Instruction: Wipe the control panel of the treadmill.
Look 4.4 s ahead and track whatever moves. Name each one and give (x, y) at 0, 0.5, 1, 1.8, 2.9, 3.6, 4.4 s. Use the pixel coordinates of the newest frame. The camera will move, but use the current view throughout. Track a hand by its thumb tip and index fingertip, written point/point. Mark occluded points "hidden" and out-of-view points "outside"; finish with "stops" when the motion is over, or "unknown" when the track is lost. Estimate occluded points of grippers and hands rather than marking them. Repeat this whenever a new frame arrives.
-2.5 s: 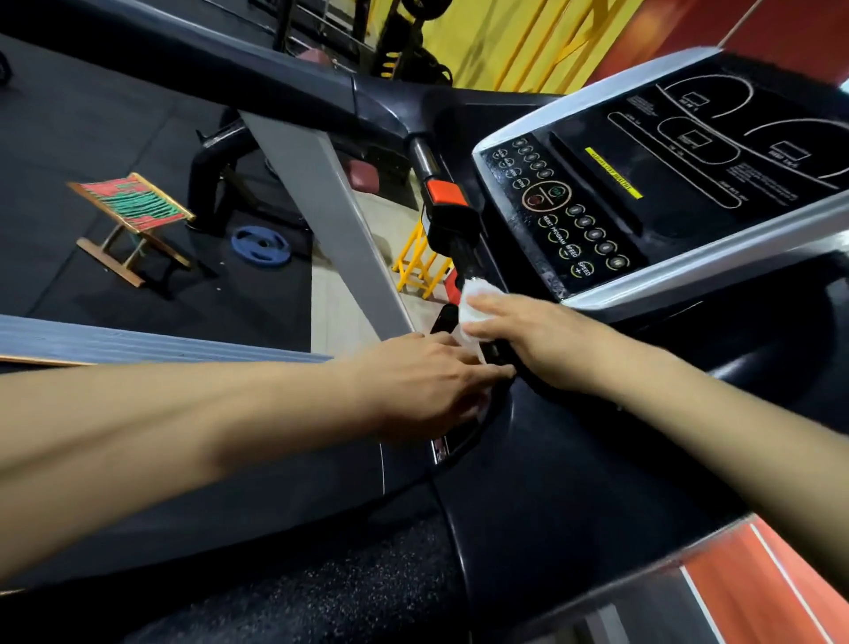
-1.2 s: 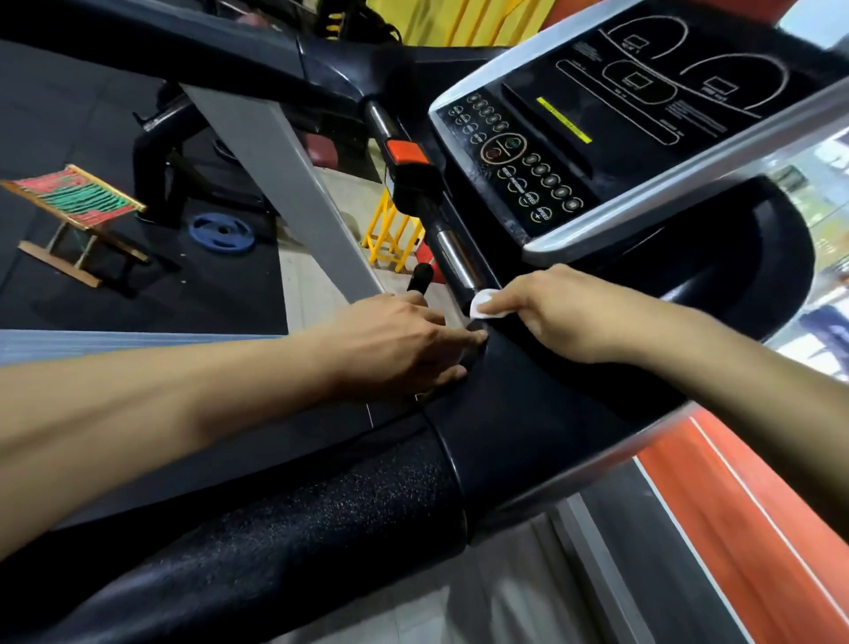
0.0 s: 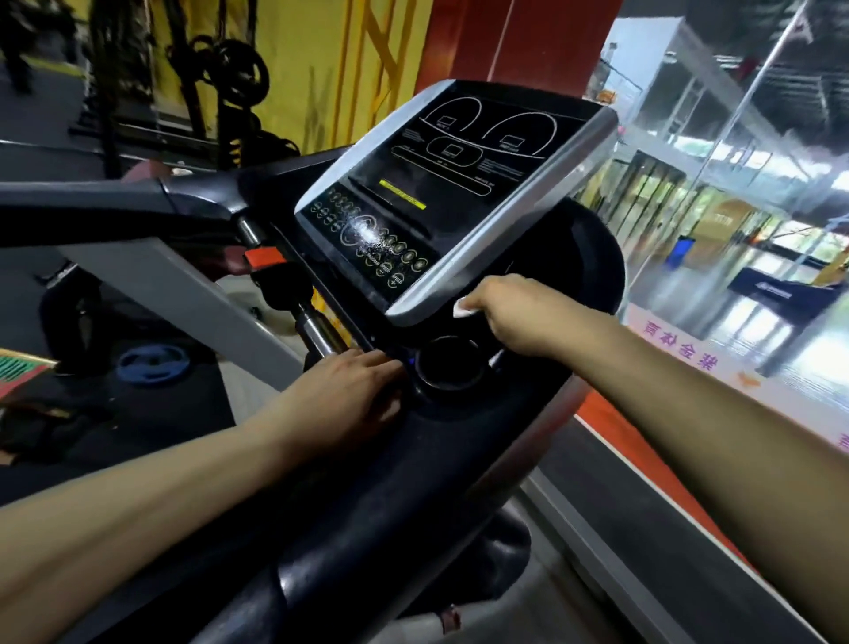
white cleaning wipe: (464, 308) (418, 361) (447, 352) (487, 340) (446, 399) (363, 343) (324, 303)
right hand: (495, 313)/(459, 315) (452, 369)/(417, 394) (461, 390)/(455, 391) (505, 341)/(498, 347) (473, 397)/(438, 410) (357, 345)/(363, 352) (333, 317)/(335, 316)

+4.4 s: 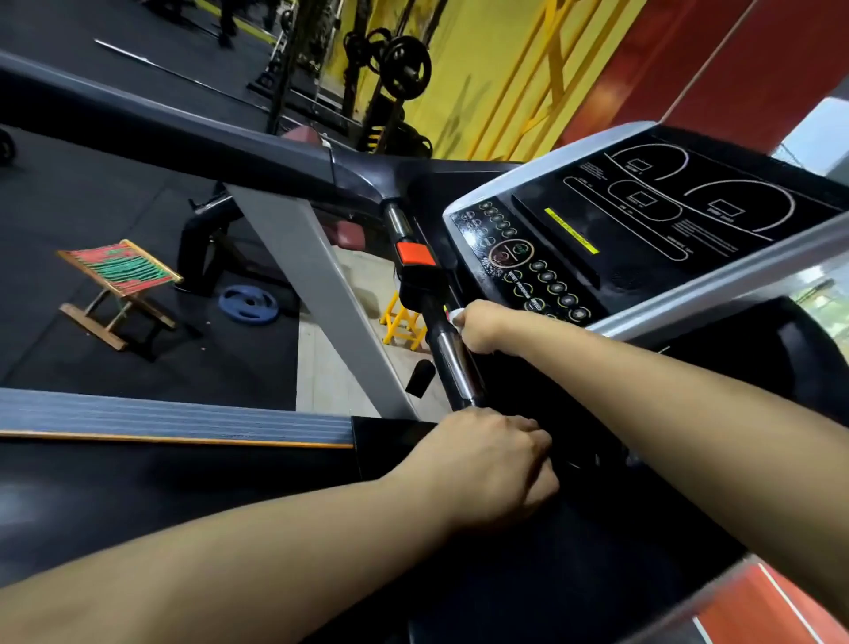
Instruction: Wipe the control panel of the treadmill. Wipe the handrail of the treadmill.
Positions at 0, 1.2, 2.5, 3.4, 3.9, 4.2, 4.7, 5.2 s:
white cleaning wipe: (456, 317) hidden (811, 493) outside outside (838, 350) (740, 255) (674, 203)
left hand: (552, 458)/(523, 465) (560, 464)/(548, 448) (578, 486)/(549, 458) (794, 588)/(802, 500) outside outside/(841, 378) (777, 342)/(743, 318) (759, 352)/(757, 309)
right hand: (463, 335)/(461, 332) (608, 444)/(590, 465) (790, 557)/(759, 499) (848, 520)/outside outside (829, 369)/outside (725, 286)/(741, 252) (641, 194)/(622, 191)

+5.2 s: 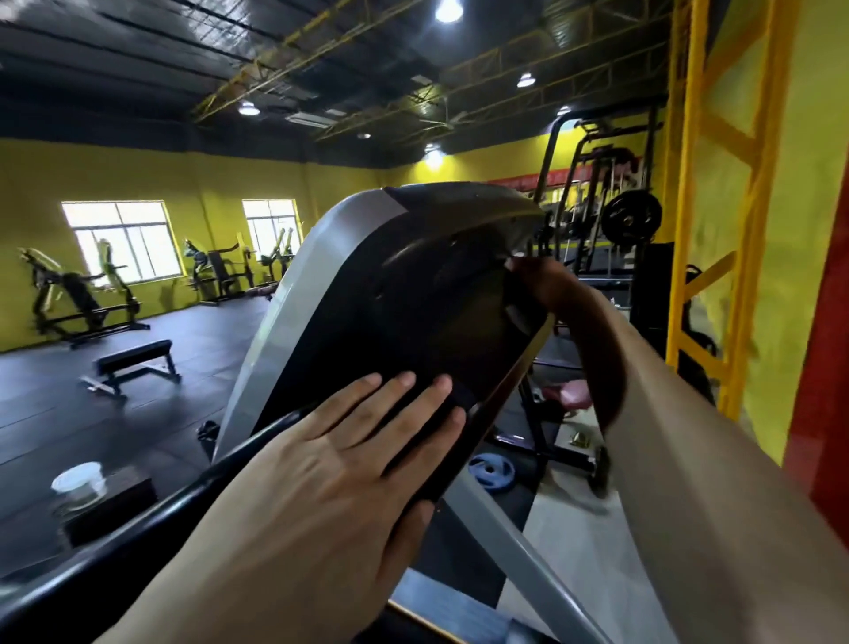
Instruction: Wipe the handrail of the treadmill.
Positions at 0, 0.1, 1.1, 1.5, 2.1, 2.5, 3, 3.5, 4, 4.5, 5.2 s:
white cleaning wipe: (496, 273) (502, 267) (460, 330) (413, 176) (490, 178) (512, 182) (347, 213) (399, 354) (456, 295) (534, 274) (526, 358)
left hand: (418, 499)/(446, 409) (418, 494)/(444, 406) (416, 497)/(441, 423) (412, 503)/(437, 435) (416, 491)/(439, 436) (417, 499)/(440, 440) (403, 498)/(435, 449) (388, 507)/(417, 456) (392, 504)/(415, 450) (393, 498)/(415, 450) (390, 495)/(414, 446)
right hand: (511, 273)/(511, 277) (501, 271)/(495, 281) (486, 371)/(442, 335) (454, 198)/(408, 162) (524, 209)/(493, 179) (535, 209)/(514, 185) (393, 284)/(347, 234) (449, 390)/(399, 361) (483, 329)/(442, 299) (537, 283)/(531, 283) (513, 390)/(511, 357)

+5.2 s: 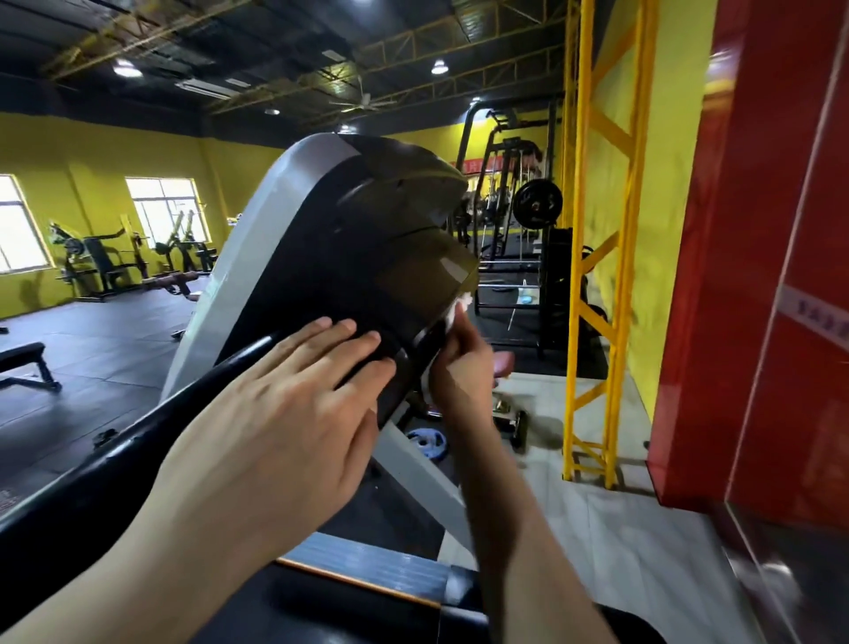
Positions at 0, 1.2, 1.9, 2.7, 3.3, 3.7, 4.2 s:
white cleaning wipe: (462, 305) (271, 330) (273, 463) (173, 447) outside outside outside
left hand: (364, 400)/(377, 369) outside/(15, 499) outside/(20, 490) outside outside outside outside
right hand: (452, 332)/(449, 307) (307, 370)/(267, 318) (258, 535)/(269, 449) (182, 549)/(170, 460) outside outside outside

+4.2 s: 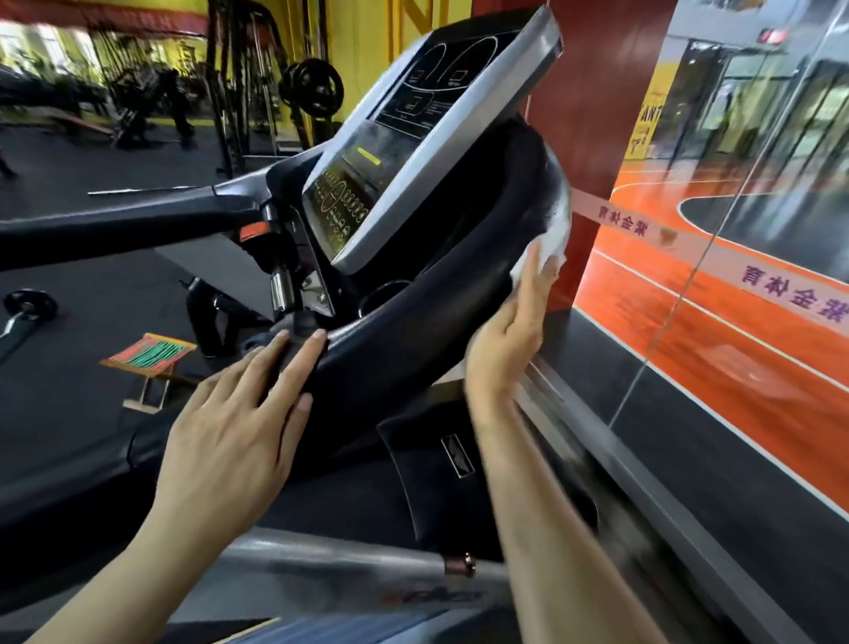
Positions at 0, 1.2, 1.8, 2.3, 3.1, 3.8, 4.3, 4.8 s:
white cleaning wipe: (544, 252) (237, 382) (374, 367) (345, 364) (128, 408) (246, 364) (319, 441) (152, 430)
left hand: (299, 393)/(305, 332) (255, 453)/(212, 389) (260, 459)/(212, 381) (253, 463)/(206, 380) outside outside outside outside
right hand: (518, 298)/(537, 250) (249, 429)/(224, 392) (386, 406)/(370, 366) (357, 412)/(334, 372) (132, 421)/(150, 410) (239, 415)/(241, 371) (297, 491)/(328, 431) (139, 485)/(147, 429)

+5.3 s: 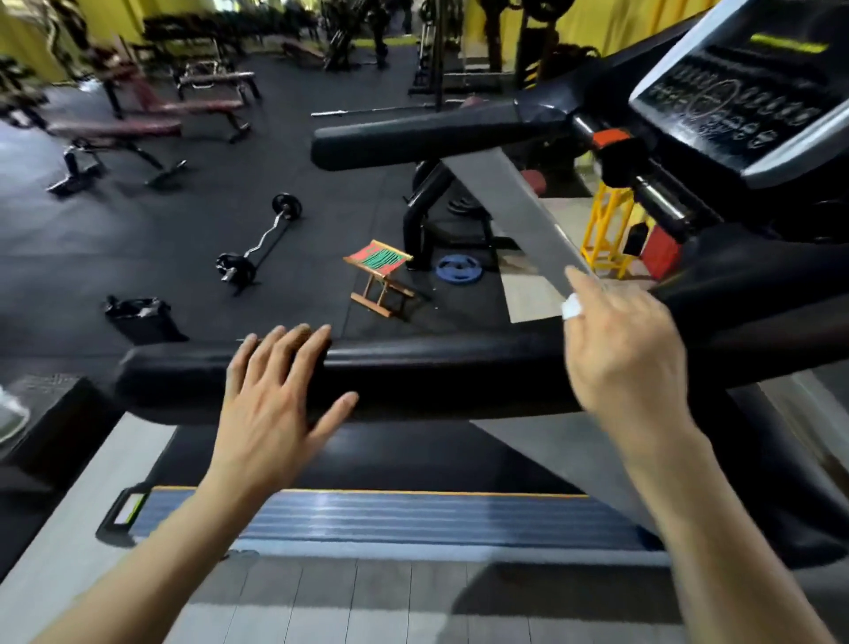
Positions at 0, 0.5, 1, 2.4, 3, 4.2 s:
white cleaning wipe: (573, 305) (463, 325) (408, 333) (104, 356) (196, 357) (606, 365)
left hand: (351, 391)/(319, 330) (258, 389)/(241, 334) (164, 398)/(154, 337) (105, 417)/(130, 372) (97, 397)/(121, 346) (399, 394)/(426, 339)
right hand: (599, 301)/(591, 296) (483, 338)/(482, 335) (421, 352)/(425, 333) (93, 385)/(107, 378) (193, 384)/(196, 363) (592, 395)/(603, 366)

